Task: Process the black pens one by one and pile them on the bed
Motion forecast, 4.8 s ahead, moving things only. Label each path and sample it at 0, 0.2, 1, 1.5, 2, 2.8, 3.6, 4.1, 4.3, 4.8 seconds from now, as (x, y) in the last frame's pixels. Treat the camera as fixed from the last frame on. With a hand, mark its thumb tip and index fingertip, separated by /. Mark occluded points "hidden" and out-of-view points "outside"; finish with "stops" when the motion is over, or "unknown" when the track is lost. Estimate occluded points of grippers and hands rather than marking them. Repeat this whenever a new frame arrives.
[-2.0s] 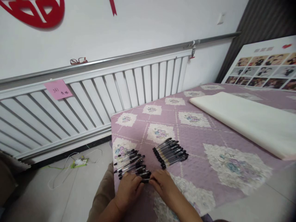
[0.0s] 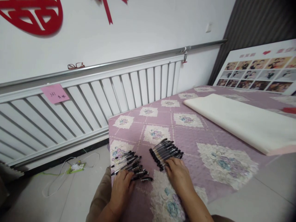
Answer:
black gel pen: hidden hidden (136, 180) (139, 182) (138, 183) (136, 188) (136, 186) (136, 186) (135, 188) (136, 191)
left hand: (132, 180)/(134, 174) (132, 181)/(135, 176) (134, 189)/(139, 181) (132, 187)/(136, 184) (135, 187)/(140, 184) (134, 190)/(138, 190) (135, 188)/(139, 189) (133, 189)/(138, 189) (134, 190)/(138, 189) (134, 193)/(137, 194)
right hand: (169, 165)/(165, 162) (170, 166)/(166, 161) (141, 182)/(140, 184) (151, 176)/(150, 179) (151, 176)/(150, 177) (141, 182)/(144, 186) (141, 185)/(140, 184) (141, 186)/(139, 181) (140, 184)/(142, 188) (142, 194)/(140, 189)

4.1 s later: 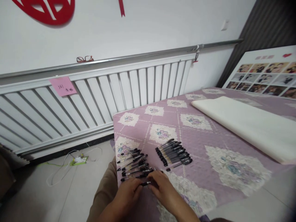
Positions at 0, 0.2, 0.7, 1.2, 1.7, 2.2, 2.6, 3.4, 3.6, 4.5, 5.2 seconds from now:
black gel pen: (143, 184) (142, 186) (143, 189) (142, 186) (142, 183) (143, 186) (142, 185) (141, 175) (140, 171) (137, 170) (138, 170)
left hand: (140, 187)/(145, 187) (140, 188)/(145, 188) (141, 191)/(144, 192) (139, 188)/(143, 189) (139, 186)/(143, 185) (139, 187)/(143, 187) (138, 186)/(142, 185) (134, 175)/(137, 174) (134, 171)/(137, 170) (131, 171)/(128, 157) (134, 180)/(134, 164)
right hand: (148, 185)/(147, 180) (148, 182)/(150, 186) (150, 192)/(148, 188) (154, 184)/(152, 181) (158, 184)/(153, 180) (158, 185)/(155, 169) (154, 182)/(151, 169) (150, 175)/(144, 164) (149, 171)/(143, 161) (146, 173)/(147, 157) (146, 172)/(148, 158)

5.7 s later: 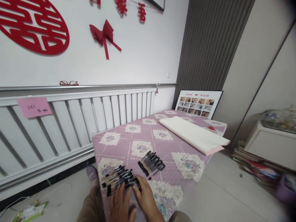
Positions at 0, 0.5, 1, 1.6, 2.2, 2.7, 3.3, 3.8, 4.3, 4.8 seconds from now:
black gel pen: hidden (127, 185) (126, 184) (126, 187) (125, 190) (127, 193) (127, 194) stops
left hand: (130, 206)/(129, 189) (121, 172)/(121, 184) (122, 182)/(124, 181) (122, 190)/(124, 188) (122, 193)/(125, 190) (125, 195)/(129, 192) (126, 195)/(129, 193) stops
right hand: (135, 185)/(135, 176) (153, 170)/(151, 183) (143, 180)/(141, 180) (140, 189)/(136, 188) (139, 186)/(137, 184) (137, 185)/(137, 186) (134, 189)/(134, 189) (134, 191)/(134, 191) (133, 194)/(132, 192) (133, 195)/(132, 194)

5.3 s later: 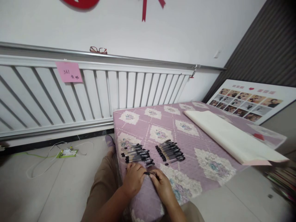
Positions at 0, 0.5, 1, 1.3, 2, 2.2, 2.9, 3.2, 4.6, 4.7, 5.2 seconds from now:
black pen cap: (150, 165) (150, 165) (150, 165) (150, 165) (150, 165) (150, 165) (150, 165) (151, 165) (160, 170) (158, 171) (153, 171)
right hand: (151, 174)/(149, 175) (150, 172)/(149, 170) (150, 172)/(149, 178) (149, 174)/(148, 171) (154, 169)/(153, 175) (154, 171)/(152, 168) (153, 169)/(153, 175) (157, 166)/(155, 163) (160, 170)/(158, 166) (159, 170)/(156, 167) (154, 172)/(151, 169)

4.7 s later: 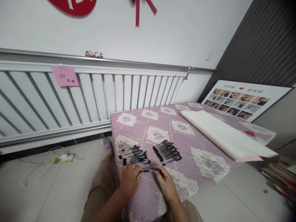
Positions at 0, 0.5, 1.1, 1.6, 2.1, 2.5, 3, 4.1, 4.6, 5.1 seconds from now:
black gel pen: (144, 171) (144, 172) (145, 170) (146, 171) (158, 171) (174, 166) (175, 164) stops
black pen cap: (155, 171) (150, 172) (156, 171) (156, 170) (168, 169) (182, 163) stops
left hand: (139, 173)/(143, 172) (139, 173)/(143, 173) (139, 171)/(142, 167) (139, 172)/(142, 173) (141, 176)/(143, 170) (142, 175)/(144, 173) (142, 175)/(143, 173) (138, 174)/(141, 163) (139, 173)/(142, 165) (139, 174)/(142, 166)
right hand: (156, 170)/(153, 167) (151, 173)/(148, 169) (157, 169)/(155, 166) (157, 170)/(155, 166) (170, 167)/(169, 164) (184, 160)/(183, 159) (183, 159)/(181, 158) unknown

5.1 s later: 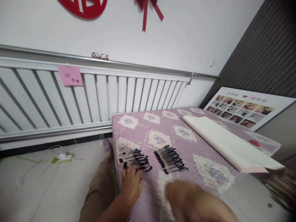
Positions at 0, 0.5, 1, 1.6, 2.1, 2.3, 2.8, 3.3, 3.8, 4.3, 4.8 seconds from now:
black gel pen: (140, 170) (141, 170) (140, 169) (140, 172) (140, 176) (140, 176) (141, 177) stops
black pen cap: (148, 169) (147, 171) (151, 176) (151, 176) hidden hidden hidden hidden hidden hidden hidden
left hand: (139, 179)/(143, 172) (139, 179)/(143, 173) (140, 178)/(144, 172) (140, 177)/(143, 172) (140, 177)/(142, 177) (140, 177)/(142, 177) (140, 178)/(144, 179) (142, 179)/(144, 180) (142, 181)/(144, 182) (141, 180)/(144, 181) (141, 179)/(145, 175)
right hand: (171, 196)/(165, 189) (149, 174)/(145, 167) (153, 164)/(150, 164) (154, 164)/(153, 164) (155, 172)/(153, 171) (156, 174)/(154, 174) (152, 178)/(150, 178) (150, 180)/(148, 181) (149, 182)/(147, 180) (148, 179)/(147, 184) (150, 180)/(147, 178)

